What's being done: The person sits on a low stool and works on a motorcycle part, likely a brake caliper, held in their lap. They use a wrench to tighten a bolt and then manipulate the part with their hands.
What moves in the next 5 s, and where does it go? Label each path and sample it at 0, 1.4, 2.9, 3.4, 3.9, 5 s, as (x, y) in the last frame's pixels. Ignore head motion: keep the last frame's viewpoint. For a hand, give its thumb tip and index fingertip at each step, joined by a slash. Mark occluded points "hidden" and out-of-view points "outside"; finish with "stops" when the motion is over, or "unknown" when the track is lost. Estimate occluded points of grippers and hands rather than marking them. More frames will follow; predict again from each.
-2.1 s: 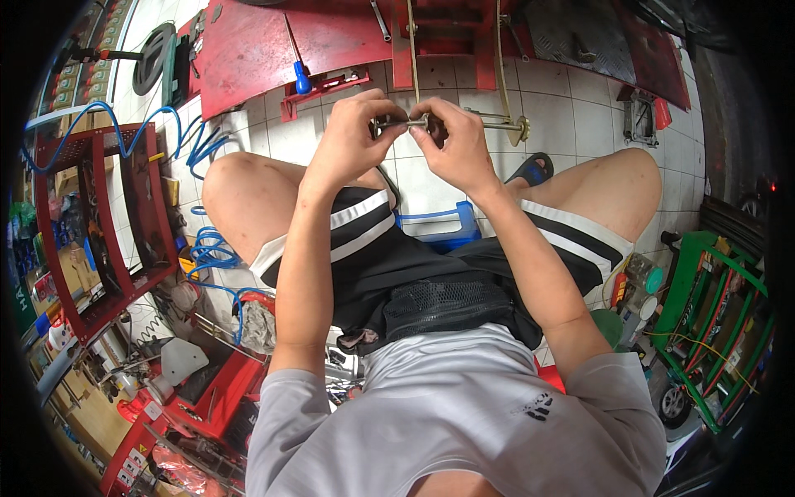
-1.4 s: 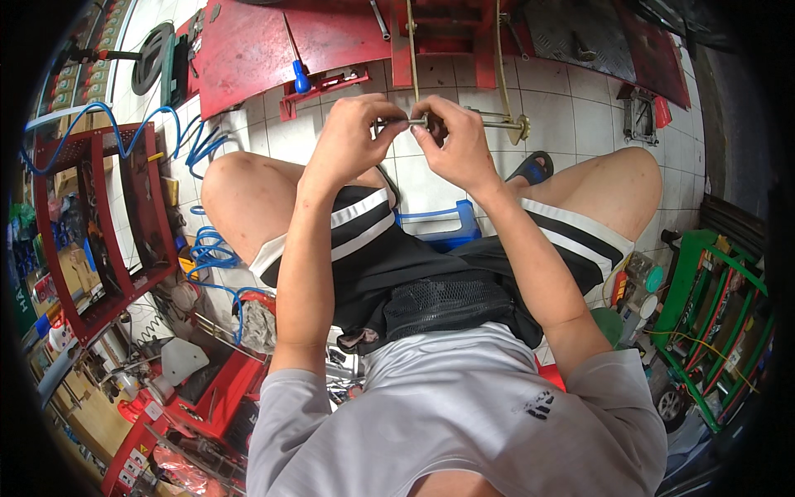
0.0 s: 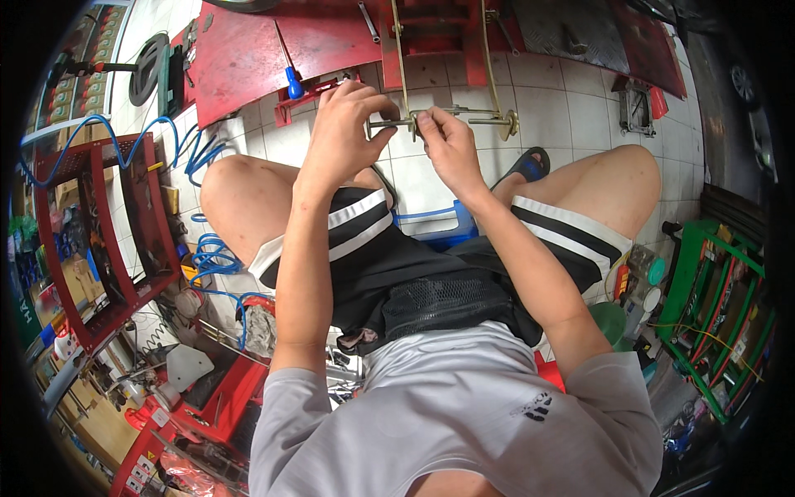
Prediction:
left hand: (398, 127)/(393, 111) (401, 123)/(392, 112) (402, 125)/(395, 113) (403, 122)/(398, 94) (401, 119)/(395, 109) (401, 123)/(399, 116)

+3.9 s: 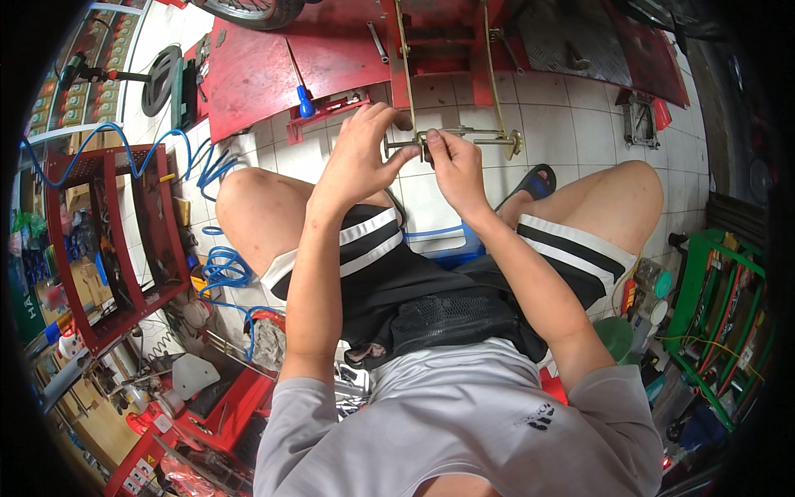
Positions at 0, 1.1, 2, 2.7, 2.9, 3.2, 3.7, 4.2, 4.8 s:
T-handle clamp screw: (406, 144) (409, 144) (413, 143) (411, 142) (413, 142) (416, 136) (417, 136) (434, 133) (436, 135)
left hand: (410, 140)/(404, 130) (410, 144)/(408, 137) (405, 142)/(401, 136) (392, 120)/(391, 131) (359, 97)/(386, 101) (348, 105)/(369, 104) (344, 105)/(360, 91) (379, 123)/(395, 116) (387, 117)/(404, 119)
right hand: (429, 137)/(429, 147) (430, 138)/(428, 145) (433, 137)/(431, 144) (440, 163)/(428, 161) (447, 163)/(434, 156) (447, 159)/(435, 139) (476, 136)/(461, 128) (493, 123)/(474, 116) (488, 126)/(468, 120)

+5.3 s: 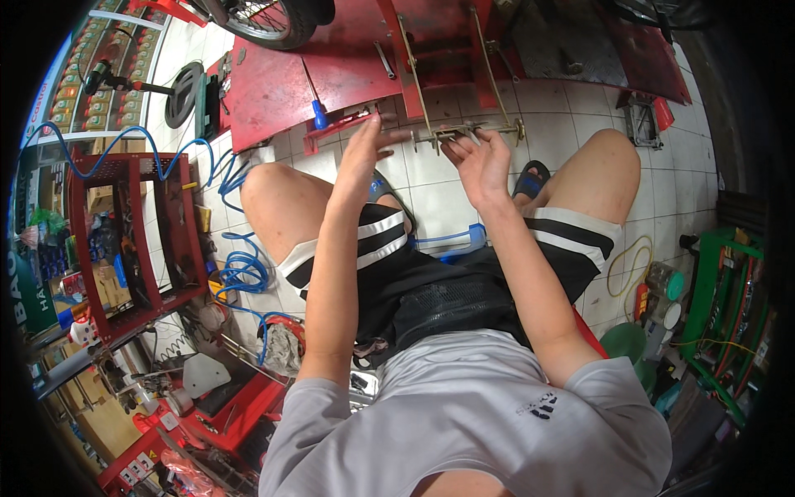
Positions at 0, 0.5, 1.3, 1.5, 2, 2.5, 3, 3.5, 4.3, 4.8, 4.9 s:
blue plastic stool: (451, 244) (451, 244) (451, 244) (451, 244) (442, 274) (456, 279) stops
left hand: (371, 114)/(394, 112) (370, 112)/(393, 110) (381, 115)/(399, 112) (386, 148)/(389, 146) (463, 286)/(454, 295) (452, 228)/(444, 226) (414, 125)/(430, 155) (398, 107)/(409, 113) (412, 109)/(409, 113) (395, 102)/(396, 106) (412, 104)/(412, 107)
right hand: (481, 128)/(464, 123) (481, 127)/(462, 123) (478, 130)/(460, 127) (481, 138)/(468, 140) (485, 155)/(464, 137) (488, 173)/(464, 161) (477, 141)/(463, 146) (482, 127)/(461, 130) (488, 129)/(467, 134) (482, 119)/(456, 124) (485, 120)/(459, 125)

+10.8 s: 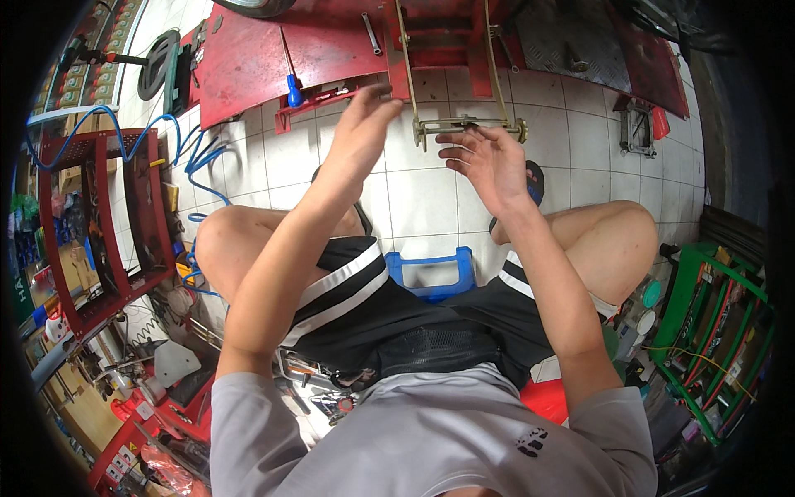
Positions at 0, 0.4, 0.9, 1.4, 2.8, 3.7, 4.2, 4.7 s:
left hand: (392, 96)/(394, 91) (393, 98)/(399, 94) (391, 104)/(397, 97) (387, 95)/(399, 89) (421, 134)/(415, 127) (435, 196)/(428, 187) (443, 200)/(431, 184) (439, 223)/(440, 207)
right hand: (484, 126)/(459, 134) (484, 125)/(463, 138) (484, 125)/(463, 139) (483, 126)/(464, 139) (477, 128)/(448, 138) (479, 218)/(490, 206) (587, 95)/(592, 112) (542, 90)/(540, 95)

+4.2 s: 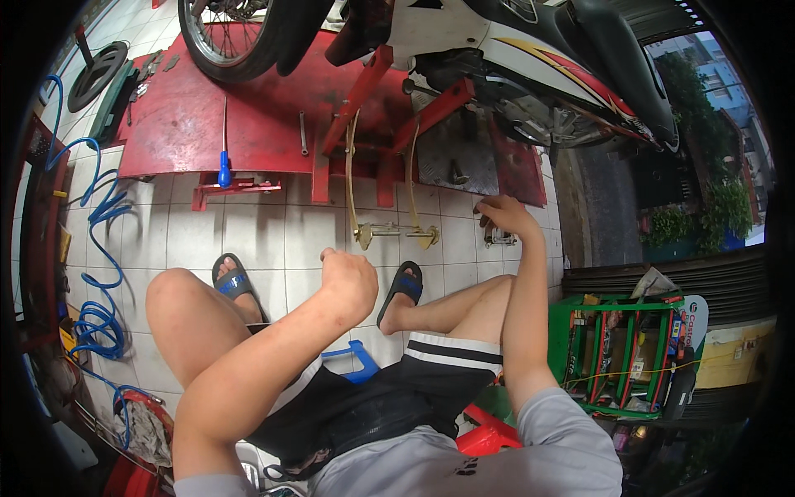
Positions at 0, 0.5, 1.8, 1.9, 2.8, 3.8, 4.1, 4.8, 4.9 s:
cylindrical metal support piece: hidden hidden hidden hidden (467, 192) (468, 111) (471, 104) stops
left hand: (366, 291)/(353, 279) (361, 312)/(357, 298) (359, 316)/(355, 305) (358, 317)/(355, 305) (353, 252)/(335, 232) (421, 116)/(424, 86) (434, 112)/(433, 81) (444, 109)/(440, 78) (444, 107)/(440, 77)
right hand: (477, 205)/(477, 217) (430, 200)/(426, 205) (389, 159)/(395, 147) (391, 158)/(399, 143) (461, 194)/(467, 184) (483, 125)/(475, 110) (489, 109)/(479, 94) (495, 111)/(481, 99) (497, 106)/(479, 99)

